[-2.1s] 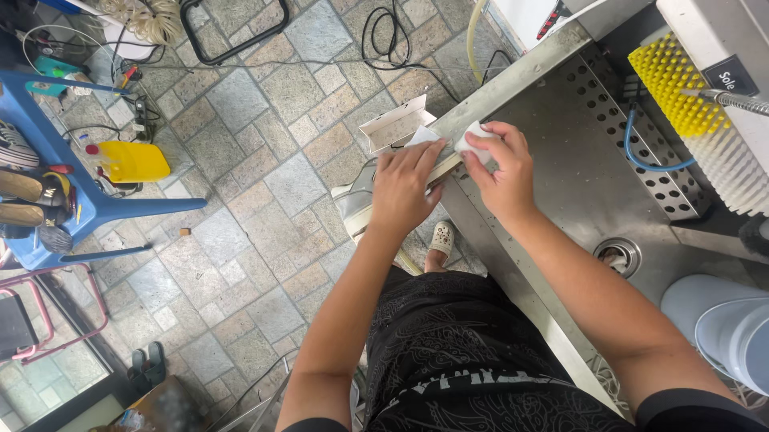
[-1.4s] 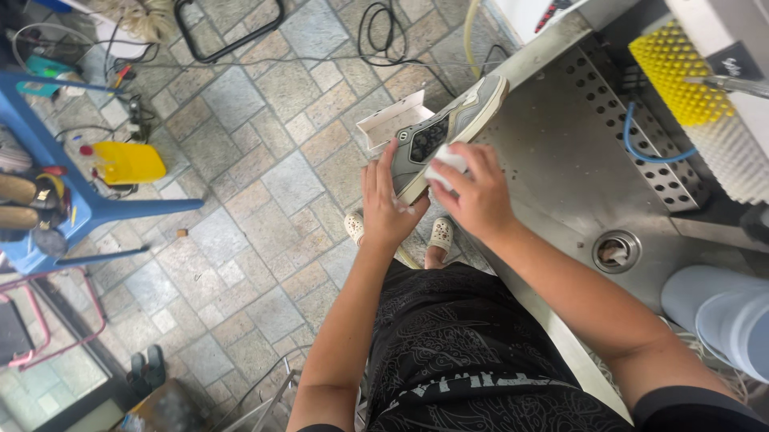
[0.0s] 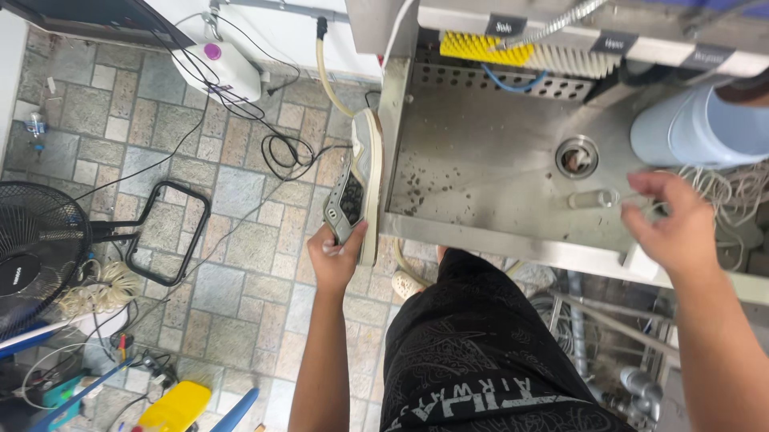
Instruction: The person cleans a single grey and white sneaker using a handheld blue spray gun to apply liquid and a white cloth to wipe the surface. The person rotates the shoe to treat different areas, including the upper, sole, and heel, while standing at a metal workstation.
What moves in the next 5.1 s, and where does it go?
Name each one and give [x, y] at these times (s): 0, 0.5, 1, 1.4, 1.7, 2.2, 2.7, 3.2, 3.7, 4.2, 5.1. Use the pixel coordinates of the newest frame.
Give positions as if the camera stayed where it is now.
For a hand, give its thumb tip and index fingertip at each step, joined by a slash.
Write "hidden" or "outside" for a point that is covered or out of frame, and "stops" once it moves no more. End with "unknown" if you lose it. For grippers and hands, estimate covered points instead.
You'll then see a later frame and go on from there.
grey and white sneaker: [358, 188] [297, 248] [256, 236] [336, 166] [363, 163] [359, 164] [357, 167] [357, 167] [356, 168] [353, 166] [254, 164]
blue spray gun with white bottle: hidden hidden [426, 93] [479, 214] [502, 209] [495, 204] [483, 204] [480, 205] [475, 208] [473, 208] [390, 255]
left hand: [363, 223]/[353, 238] [299, 285]/[297, 291] [265, 270]/[266, 280] [330, 206]/[326, 202] [352, 196]/[346, 196] [347, 203]/[342, 199] [346, 204]/[345, 196] [344, 205]/[344, 197] [343, 205]/[342, 198] [341, 205]/[340, 201] [243, 193]/[236, 187]
right hand: [628, 207]/[642, 183] [541, 1]/outside [443, 143]/[436, 128] [479, 254]/[478, 230] [500, 247]/[502, 235] [500, 243]/[500, 229] [491, 243]/[496, 220] [488, 243]/[493, 215] [487, 247]/[490, 224] [485, 248]/[486, 222] [409, 294]/[398, 276]

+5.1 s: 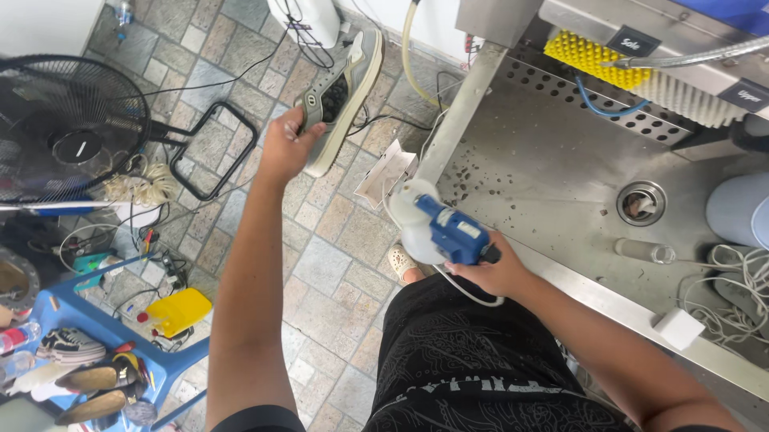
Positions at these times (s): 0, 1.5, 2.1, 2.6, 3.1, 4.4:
grey and white sneaker: [341, 101] [428, 134] stops
blue spray gun with white bottle: [445, 227] [546, 207] [539, 209] [530, 214] [532, 214] [506, 231]
left hand: [323, 126]/[318, 119] [412, 164]/[414, 151] [413, 167]/[415, 155] [412, 168]/[415, 158] [411, 161]/[410, 165] [410, 159]/[412, 160]
right hand: [452, 270]/[446, 250] [548, 251]/[558, 226] [543, 253]/[552, 230] [537, 256]/[545, 228] [539, 257]/[547, 227] [518, 272]/[522, 240]

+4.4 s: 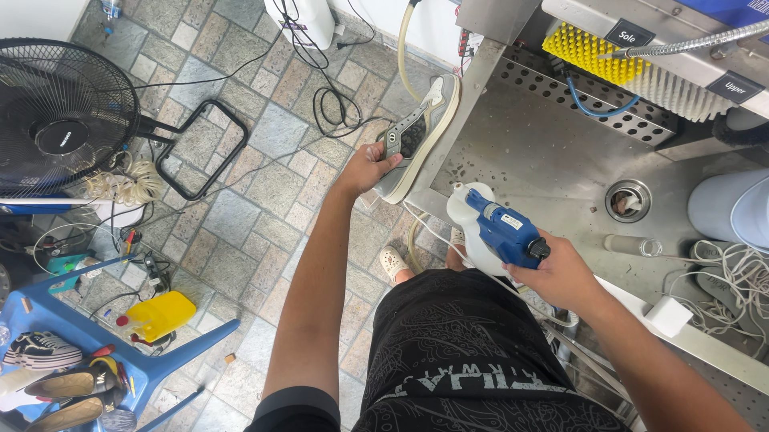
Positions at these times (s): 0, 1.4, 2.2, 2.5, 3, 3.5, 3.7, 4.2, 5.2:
grey and white sneaker: [419, 134] [420, 133] [419, 132] [419, 133] [419, 133] [428, 132] [434, 123] [421, 139] [427, 139]
blue spray gun with white bottle: [495, 229] [480, 241] [482, 237] [479, 240] [476, 241] [546, 251] [567, 254] [580, 236] [554, 229]
left hand: [400, 158]/[402, 159] [401, 155]/[405, 154] [401, 153]/[404, 155] [402, 153]/[405, 155] [403, 152]/[406, 152] [444, 178]/[434, 145] [458, 189]/[452, 144] [436, 139]/[423, 116] [439, 140]/[427, 119]
right hand: [507, 269]/[511, 238] [497, 280]/[502, 238] [498, 277]/[503, 238] [497, 280]/[502, 239] [496, 281]/[497, 243] [544, 295]/[541, 271] [559, 298]/[560, 278] [591, 282]/[588, 256] [572, 273]/[565, 236]

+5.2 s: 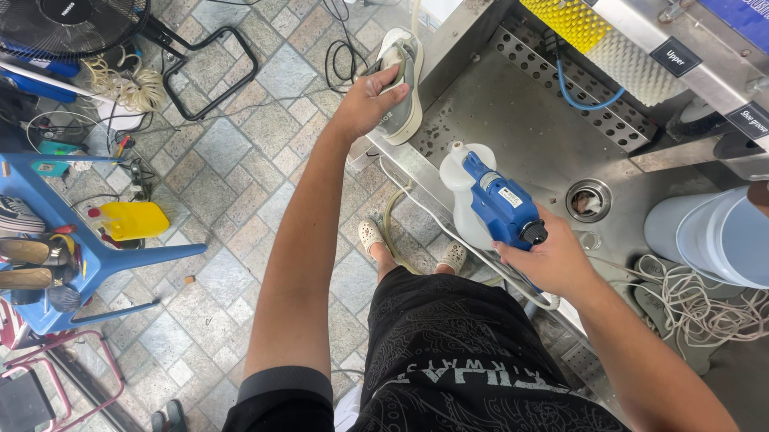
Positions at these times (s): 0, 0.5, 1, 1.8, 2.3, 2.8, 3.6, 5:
blue spray gun with white bottle: [493, 200] [487, 204] [492, 199] [487, 202] [483, 208] [490, 202] [480, 204] [507, 218]
left hand: [407, 88]/[403, 67] [408, 88]/[404, 66] [409, 88]/[408, 67] [408, 88]/[406, 67] [409, 86]/[405, 65] [382, 108]/[382, 77] [377, 117]/[385, 92] [414, 95]/[398, 39]
right hand: [497, 246]/[502, 211] [493, 250]/[495, 209] [495, 245]/[499, 219] [494, 250]/[497, 217] [491, 252]/[492, 217] [496, 249]/[500, 221] [488, 251]/[490, 222] [504, 263]/[508, 242]

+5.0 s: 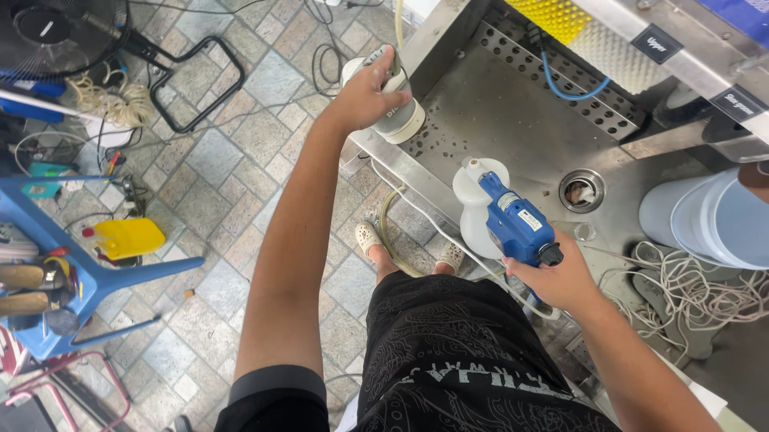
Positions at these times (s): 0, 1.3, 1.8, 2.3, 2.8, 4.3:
blue spray gun with white bottle: [506, 217] [501, 203] [496, 205] [496, 206] [488, 210] [498, 224]
left hand: [406, 98]/[388, 43] [418, 83]/[397, 41] [417, 83]/[394, 40] [417, 82]/[392, 41] [418, 81]/[398, 44] [424, 112]/[403, 104]
right hand: [506, 262]/[508, 241] [500, 249]/[506, 226] [499, 250]/[503, 225] [498, 252]/[502, 226] [494, 254]/[495, 220] [494, 266]/[500, 246]

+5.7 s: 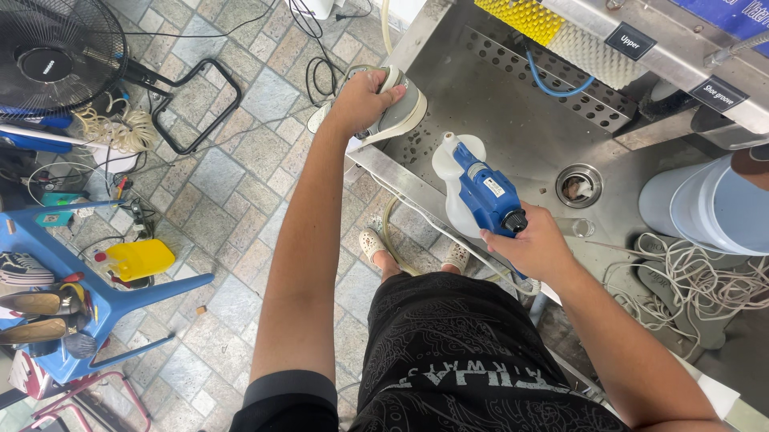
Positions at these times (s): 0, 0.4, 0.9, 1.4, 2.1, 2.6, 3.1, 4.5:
grey and white sneaker: [376, 106] [377, 106] [377, 107] [376, 107] [377, 106] [375, 105] [375, 107] [363, 122]
blue spray gun with white bottle: [478, 190] [474, 193] [477, 190] [479, 188] [479, 188] [467, 196] [467, 197] [495, 216]
left hand: [403, 90]/[400, 90] [402, 89]/[400, 89] [403, 89]/[400, 90] [401, 90]/[401, 89] [402, 90]/[401, 90] [403, 88]/[401, 90] [403, 90]/[402, 91] [391, 141]/[397, 137]
right hand: [485, 235]/[488, 221] [480, 239]/[484, 223] [483, 237]/[487, 223] [484, 234]/[489, 223] [483, 235]/[488, 224] [474, 240]/[478, 222] [475, 243]/[478, 228] [493, 256]/[496, 251]

